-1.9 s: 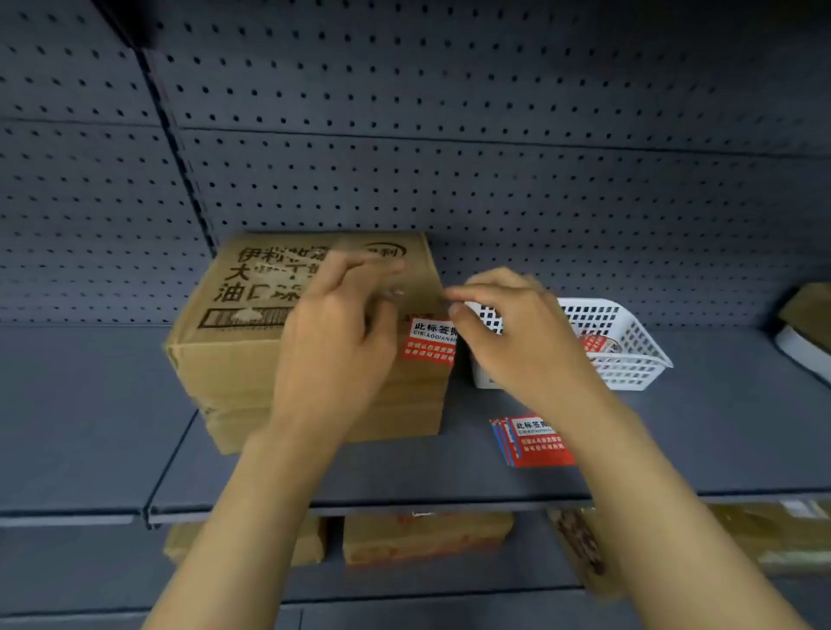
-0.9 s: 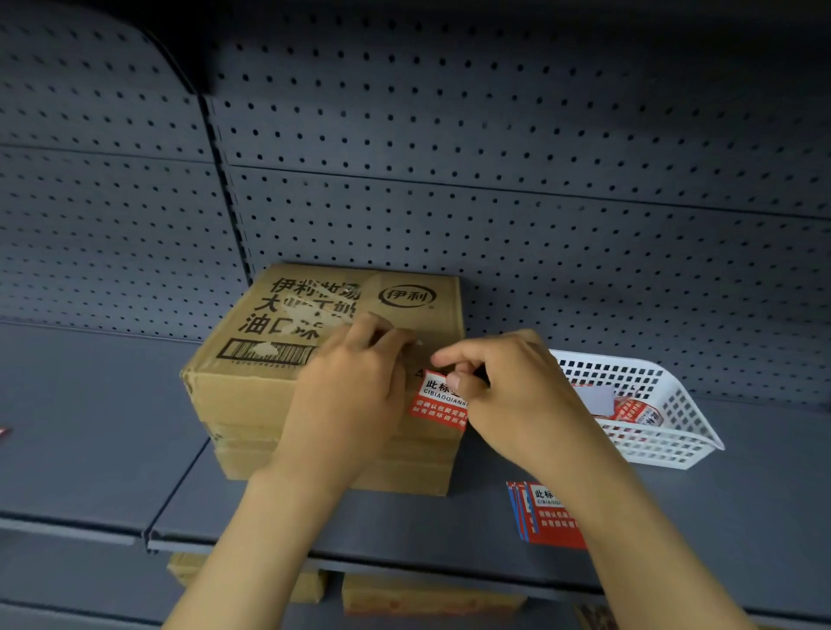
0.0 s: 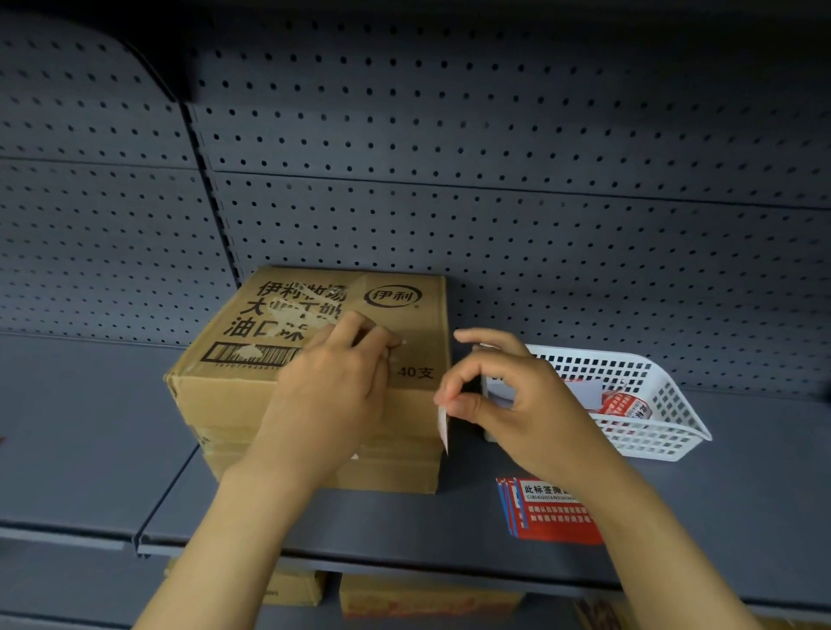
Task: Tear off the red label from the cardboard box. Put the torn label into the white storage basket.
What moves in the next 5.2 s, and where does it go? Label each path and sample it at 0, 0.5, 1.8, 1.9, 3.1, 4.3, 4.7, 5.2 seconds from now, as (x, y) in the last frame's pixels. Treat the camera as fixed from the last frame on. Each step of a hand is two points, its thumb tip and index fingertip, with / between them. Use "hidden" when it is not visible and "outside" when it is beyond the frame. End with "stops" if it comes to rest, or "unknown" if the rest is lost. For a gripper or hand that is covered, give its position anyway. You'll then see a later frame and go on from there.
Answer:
red and white label (old): (443, 426) (448, 384) (484, 379) (476, 369) (545, 316) (531, 299) (557, 336) (616, 350)
left hand: (389, 350)/(397, 342) (486, 397)/(419, 415) (487, 373)/(497, 377) (468, 362)/(476, 361) (527, 322)/(533, 347) (526, 286)/(529, 285) (549, 290)/(509, 304) (620, 320)/(621, 322)
right hand: (441, 406)/(446, 412) (461, 399)/(447, 357) (457, 417)/(437, 375) (465, 400)/(445, 363) (585, 288)/(577, 273) (520, 340)/(543, 270) (566, 341)/(574, 342) (625, 334)/(631, 337)

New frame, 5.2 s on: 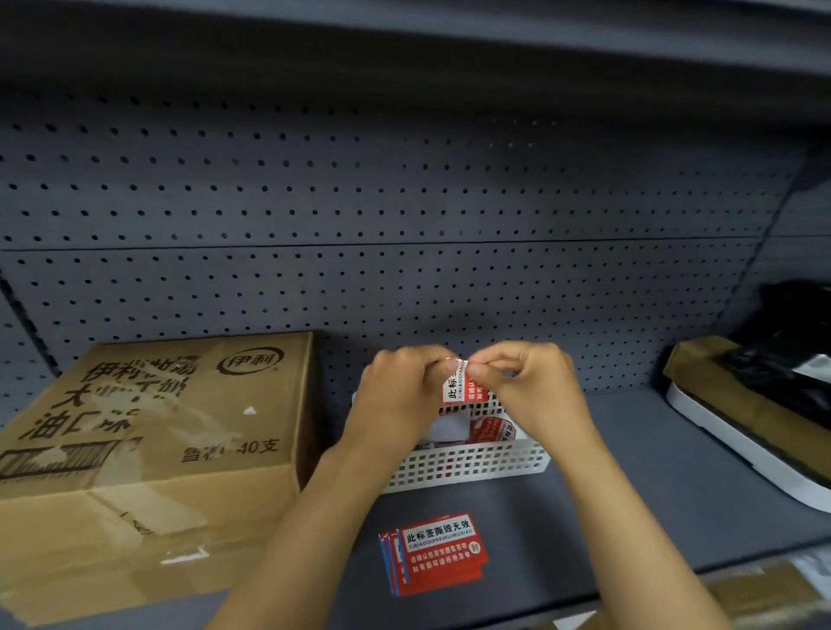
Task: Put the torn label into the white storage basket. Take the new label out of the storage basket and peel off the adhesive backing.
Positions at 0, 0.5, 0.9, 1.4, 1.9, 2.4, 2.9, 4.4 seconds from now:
red and white label (old): (464, 383) (462, 431) stops
red and white label (new): (441, 547) (441, 547) (441, 547) (441, 547) (447, 540) (470, 457) (451, 389) (367, 355)
left hand: (455, 357)/(461, 357) (419, 360)/(419, 318) (434, 388)/(444, 355) (428, 503)/(442, 489) (438, 542)/(427, 505) (425, 441)/(438, 443) (398, 378)/(406, 379) (391, 360)/(399, 365)
right hand: (465, 368)/(466, 372) (457, 386)/(452, 387) (465, 380)/(452, 373) (450, 500)/(448, 479) (458, 548)/(464, 516) (493, 426)/(488, 422) (434, 375)/(446, 375) (403, 377)/(391, 350)

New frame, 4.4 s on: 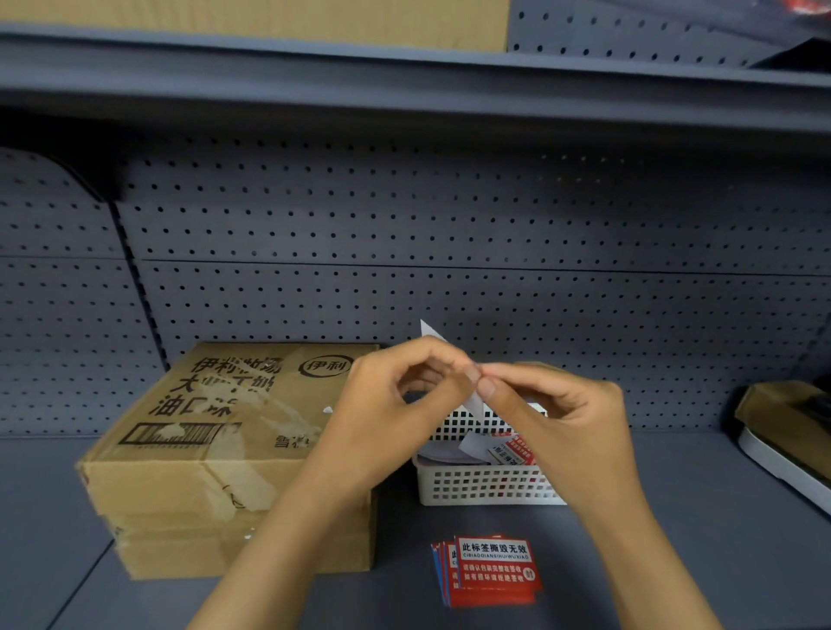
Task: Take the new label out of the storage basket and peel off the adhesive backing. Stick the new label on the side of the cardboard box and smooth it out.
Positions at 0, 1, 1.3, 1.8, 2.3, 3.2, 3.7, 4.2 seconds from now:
red and white label (new): (452, 364) (466, 370) (491, 360) (574, 349) (623, 359) (502, 368) (283, 463) (178, 554)
white backing paper with red edge: hidden (463, 385) (454, 364) (451, 360) (473, 441) (476, 448) stops
left hand: (469, 371)/(477, 376) (446, 372)/(453, 382) (418, 359)/(426, 370) (397, 349)/(391, 369) (467, 400)/(465, 422) (455, 370)/(463, 353) (253, 442)/(257, 432) (161, 529)/(155, 498)
right hand: (483, 386)/(474, 361) (485, 377)/(476, 372) (517, 359)/(506, 356) (620, 354)/(607, 351) (651, 367)/(639, 362) (509, 375)/(527, 363) (344, 447)/(352, 457) (256, 538)/(259, 548)

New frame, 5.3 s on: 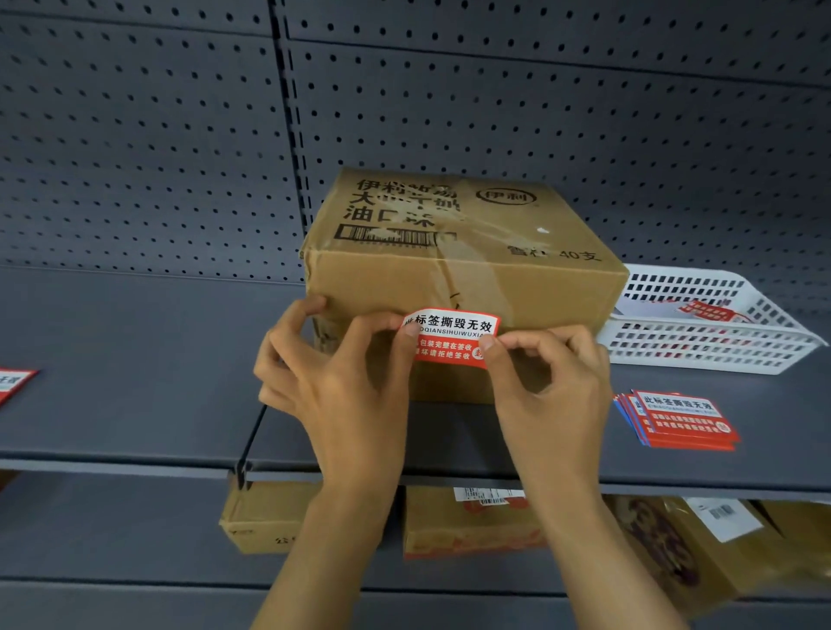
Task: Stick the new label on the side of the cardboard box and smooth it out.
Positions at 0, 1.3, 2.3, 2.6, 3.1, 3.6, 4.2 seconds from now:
left hand: (416, 322)/(402, 327) (423, 311)/(351, 250) (408, 337)/(346, 252) (423, 346)/(348, 251) (428, 352)/(349, 254) (403, 359)/(346, 253) (410, 359)/(344, 252)
right hand: (489, 337)/(493, 344) (458, 311)/(514, 332) (481, 329)/(519, 352) (449, 332)/(506, 347) (423, 347)/(490, 343) (481, 350)/(523, 358) (450, 355)/(507, 357)

